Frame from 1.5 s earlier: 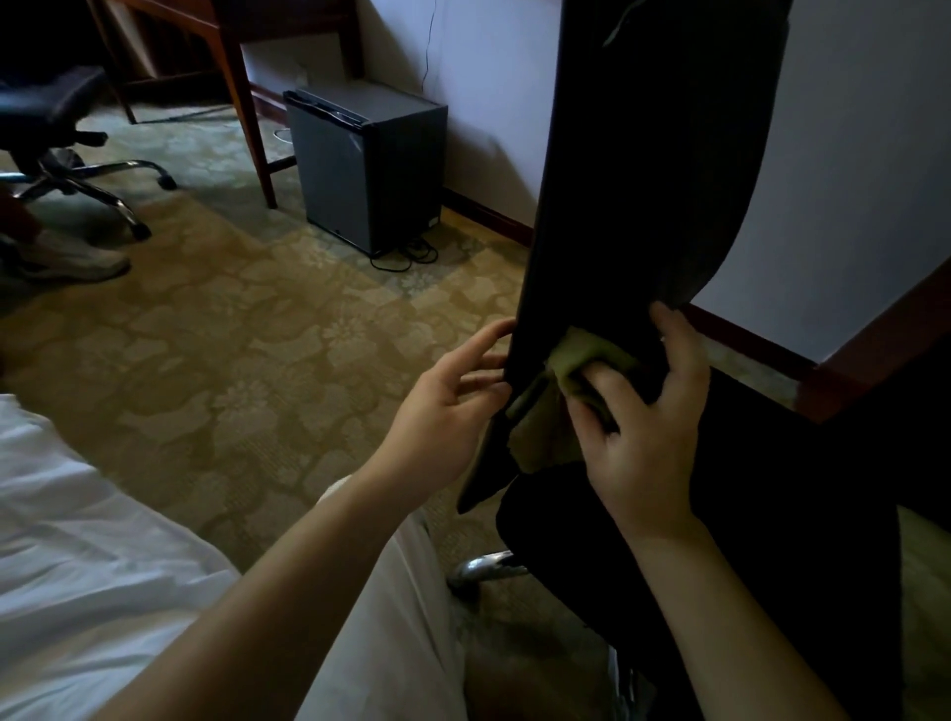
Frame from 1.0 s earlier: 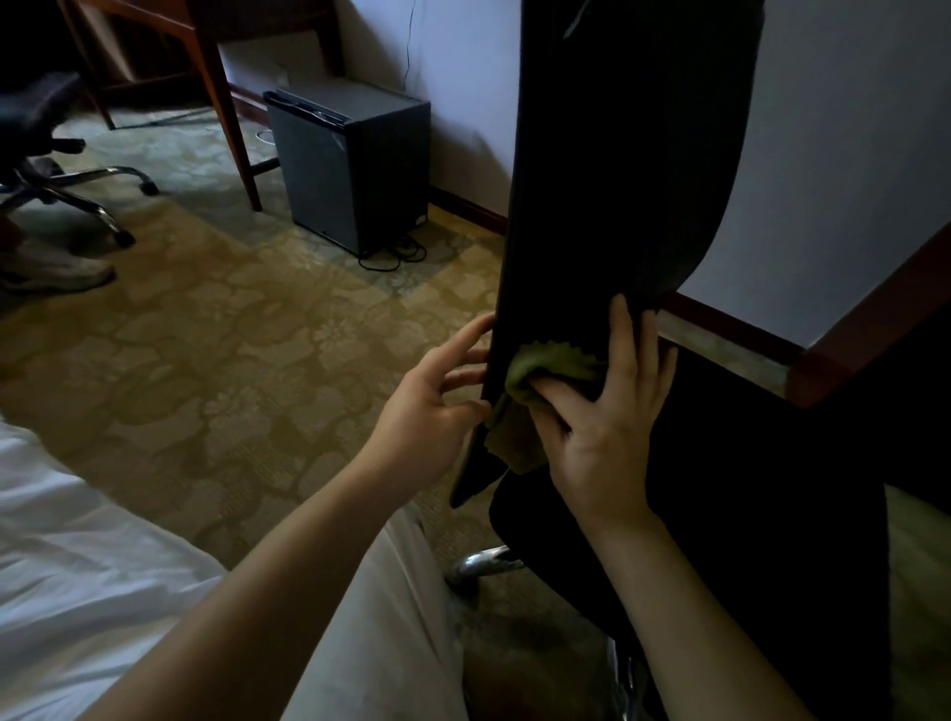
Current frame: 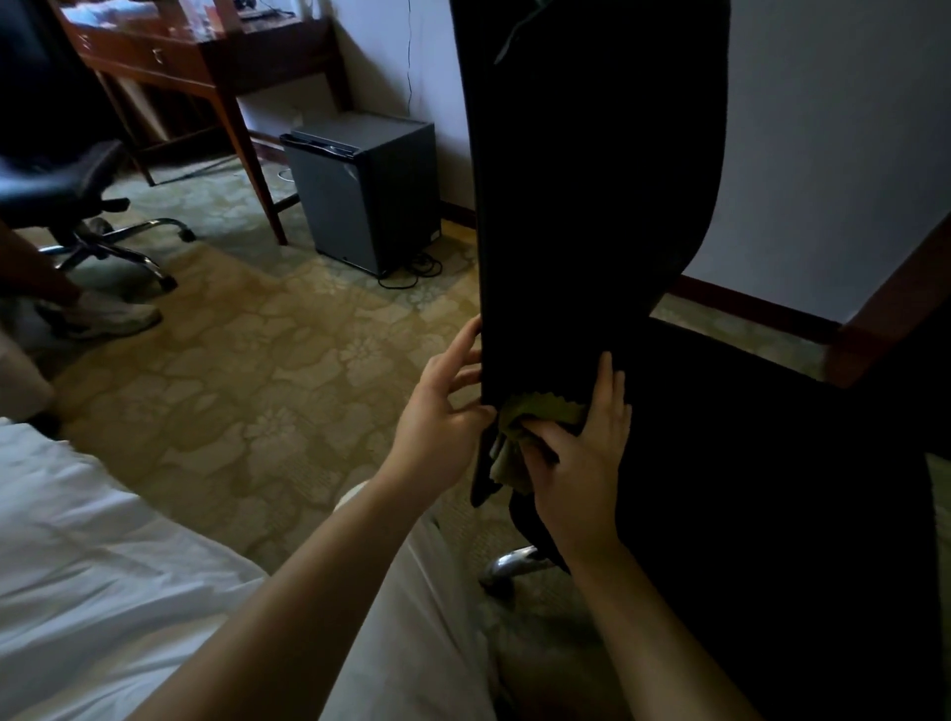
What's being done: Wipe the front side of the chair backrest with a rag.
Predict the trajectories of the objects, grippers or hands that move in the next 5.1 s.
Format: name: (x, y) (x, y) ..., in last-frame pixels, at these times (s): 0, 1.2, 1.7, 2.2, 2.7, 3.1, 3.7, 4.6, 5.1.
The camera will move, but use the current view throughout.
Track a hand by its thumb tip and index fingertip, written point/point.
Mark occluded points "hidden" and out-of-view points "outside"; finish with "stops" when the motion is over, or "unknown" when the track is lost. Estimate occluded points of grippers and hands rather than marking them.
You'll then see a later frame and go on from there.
green rag: (528, 428) (585, 337) (534, 99) (536, 118) (620, 11) (579, 63) (557, 62) (562, 84) (553, 59)
black leather swivel chair: (632, 364) (664, 351) (620, 271) (621, 248) (616, 228) (615, 222) (607, 228) (613, 212) (617, 196)
left hand: (484, 411)/(480, 311) (505, 301)/(470, 213) (440, 16)/outside outside (464, 4)/outside (484, 95)/outside (497, 89)/outside (498, 77)/outside (494, 71)/outside
right hand: (518, 425)/(517, 423) (588, 321)/(592, 295) (531, 33)/(523, 4) (547, 33)/(543, 23) outside (582, 10)/outside (568, 31)/outside (575, 17)/outside (547, 64)/outside

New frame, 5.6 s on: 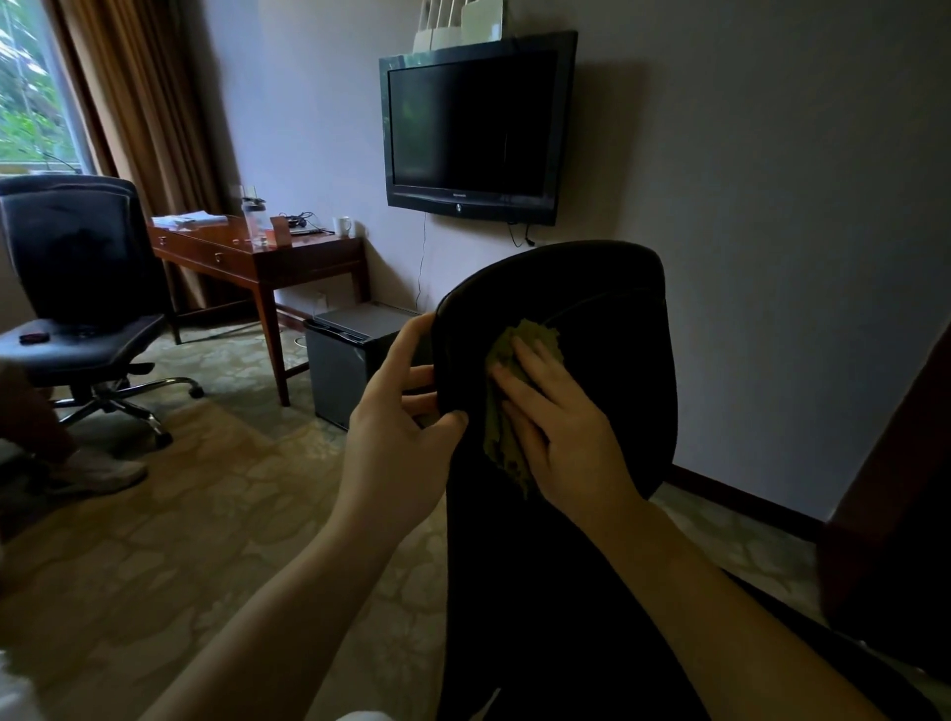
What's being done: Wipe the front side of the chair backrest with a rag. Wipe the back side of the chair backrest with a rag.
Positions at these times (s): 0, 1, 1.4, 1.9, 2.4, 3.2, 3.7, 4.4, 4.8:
green rag: (513, 394) (506, 403) (517, 388) (536, 374) (536, 365) (634, 324) (736, 323) (938, 339) outside
black leather swivel chair: (553, 520) (560, 521) (555, 517) (558, 502) (569, 468) (675, 418) (802, 437) outside outside
left hand: (464, 410)/(455, 318) (465, 399)/(452, 312) (463, 398)/(448, 302) (467, 394)/(451, 302) (469, 375)/(460, 294) (584, 311)/(560, 250) (681, 307)/(673, 251) outside/(928, 312) outside
right hand: (509, 399)/(495, 354) (501, 393)/(503, 344) (522, 359)/(518, 324) (538, 349)/(536, 319) (543, 339)/(539, 321) (641, 313)/(646, 298) (750, 319)/(753, 290) outside outside

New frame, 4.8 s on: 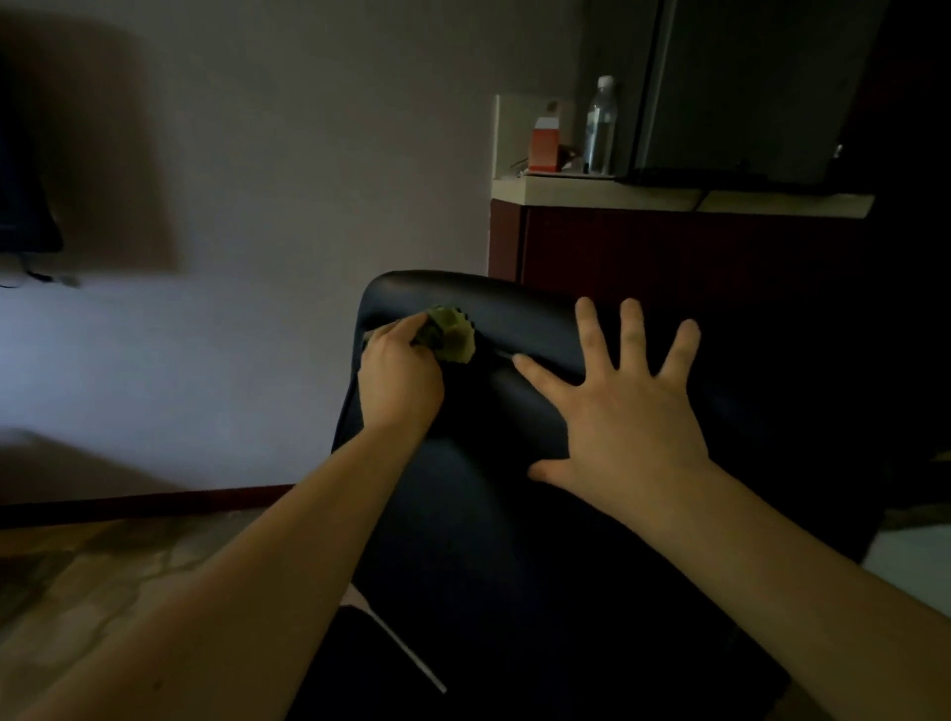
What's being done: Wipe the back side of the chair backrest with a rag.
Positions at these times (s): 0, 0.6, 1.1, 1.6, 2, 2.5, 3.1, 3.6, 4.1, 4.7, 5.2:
green rag: (446, 336) (458, 355) (559, 379) (559, 382) (552, 372) (584, 404) (589, 389) (601, 400) (605, 404) (635, 423) (633, 414)
black leather swivel chair: (550, 528) (602, 588) outside outside outside outside outside (605, 706) (611, 714) outside outside
left hand: (410, 342)/(425, 314) (492, 361)/(473, 339) (575, 390)/(557, 383) (582, 397)/(569, 378) (550, 392)/(547, 374) (584, 429)/(585, 371) (630, 431)/(629, 409) (604, 435)/(603, 387) (637, 463)/(651, 446) (670, 486)/(682, 472) (670, 473)/(683, 450)
right hand: (518, 459)/(517, 332) (625, 564)/(612, 410) (727, 699)/(720, 512) (738, 716)/(736, 529) outside/(763, 556) outside/(759, 562) outside/(742, 542) (703, 688)/(703, 502) (707, 686)/(709, 505) (719, 687)/(722, 503) (738, 717)/(744, 541)

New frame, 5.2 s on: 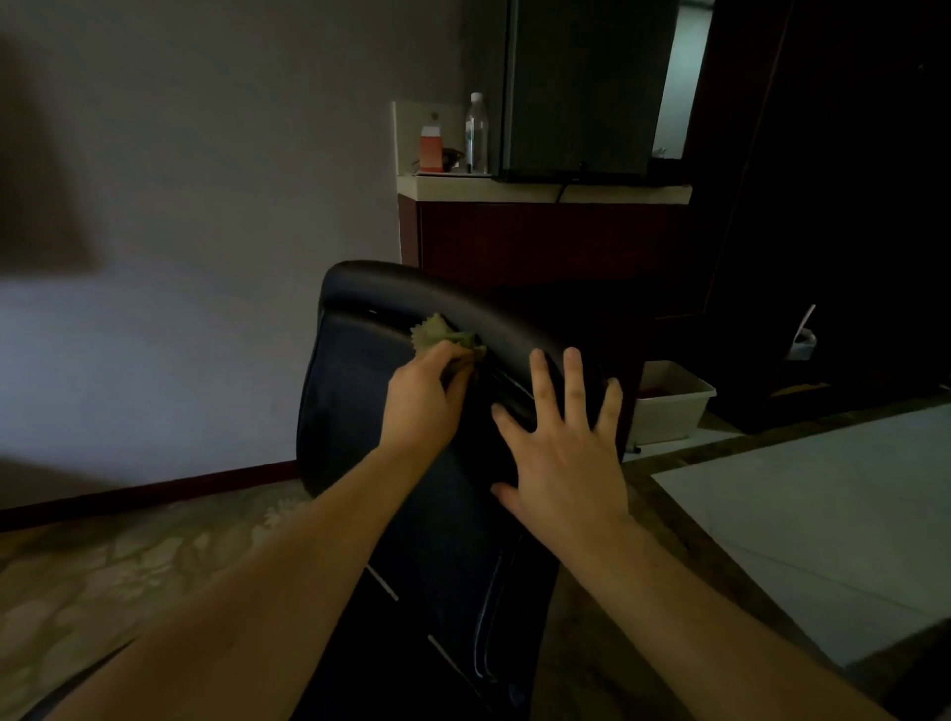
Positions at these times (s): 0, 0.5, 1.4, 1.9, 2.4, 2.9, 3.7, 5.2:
green rag: (443, 336) (442, 338) (426, 329) (350, 309) (326, 302) (353, 306) (408, 334) (484, 383)
black leather swivel chair: (438, 505) (436, 507) (425, 477) (408, 452) (413, 443) (418, 453) (441, 500) (422, 551)
left hand: (465, 367)/(473, 354) (458, 367)/(467, 358) (443, 367)/(455, 349) (358, 325)/(360, 302) (336, 310)/(343, 303) (357, 316)/(369, 306) (425, 352)/(444, 337) (498, 428)/(512, 401)
right hand: (488, 478)/(494, 394) (490, 467)/(493, 390) (466, 416)/(468, 345) (468, 427)/(456, 344) (470, 434)/(462, 344) (475, 442)/(468, 352) (487, 474)/(483, 376) (519, 526)/(513, 478)

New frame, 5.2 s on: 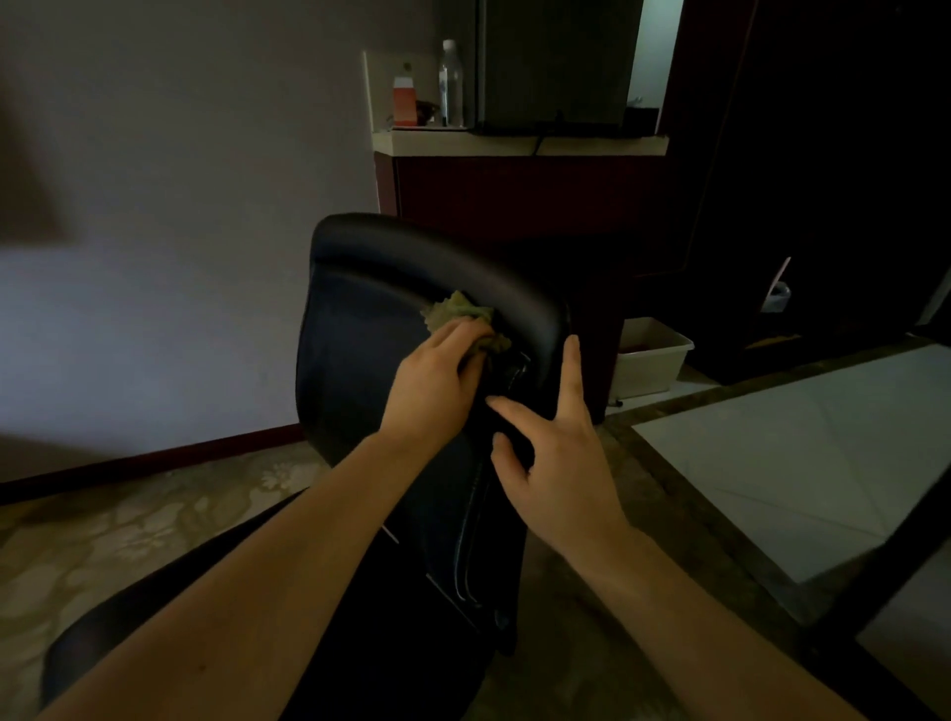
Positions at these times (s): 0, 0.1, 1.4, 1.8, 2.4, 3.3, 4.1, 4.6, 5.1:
green rag: (461, 315) (464, 318) (479, 342) (477, 351) (456, 332) (468, 363) (460, 404) (480, 406) (486, 389)
black leather swivel chair: (409, 461) (407, 459) (400, 456) (391, 455) (385, 453) (382, 454) (387, 457) (391, 468) (390, 465)
left hand: (475, 356)/(487, 331) (483, 361)/(497, 337) (506, 393)/(511, 363) (497, 392)/(506, 373) (475, 361)/(483, 333) (480, 400)/(488, 378) (461, 428)/(472, 403) (495, 448)/(504, 417) (497, 420)/(495, 382)
right hand: (495, 436)/(488, 396) (494, 435)/(487, 398) (565, 409)/(561, 364) (553, 415)/(553, 362) (547, 426)/(553, 366) (545, 432)/(557, 373) (550, 410)/(546, 408) (543, 424)/(547, 423) (543, 425)/(547, 424)

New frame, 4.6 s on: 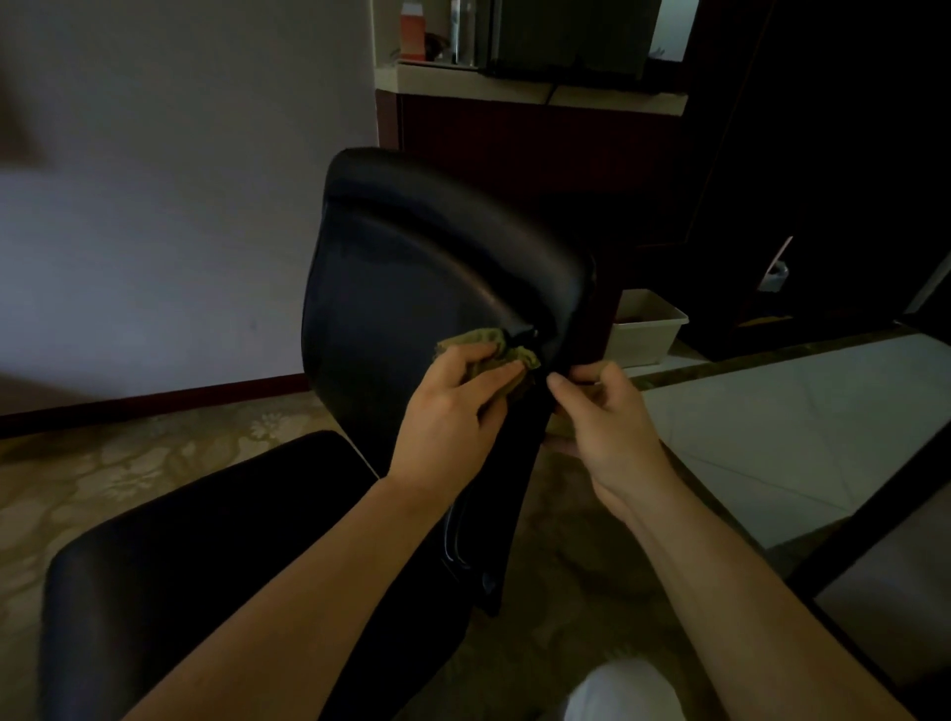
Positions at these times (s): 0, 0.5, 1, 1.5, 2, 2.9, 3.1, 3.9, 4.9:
green rag: (487, 351) (496, 333) (492, 333) (499, 328) (484, 355) (467, 345) (464, 348) (460, 363) (463, 360)
left hand: (501, 395)/(511, 364) (505, 364)/(506, 326) (480, 351)/(486, 326) (491, 361)/(499, 327) (479, 391)/(492, 370) (497, 378)/(498, 365) (490, 388)/(494, 365) (477, 408)/(487, 382) (475, 405)/(486, 383)
right hand: (552, 372)/(555, 372) (552, 373)/(555, 372) (553, 374)/(554, 372) (554, 376)/(554, 370) (559, 384)/(553, 374) (565, 399)/(551, 369) (567, 398)/(550, 368) (569, 406)/(551, 374) (575, 418)/(550, 387)

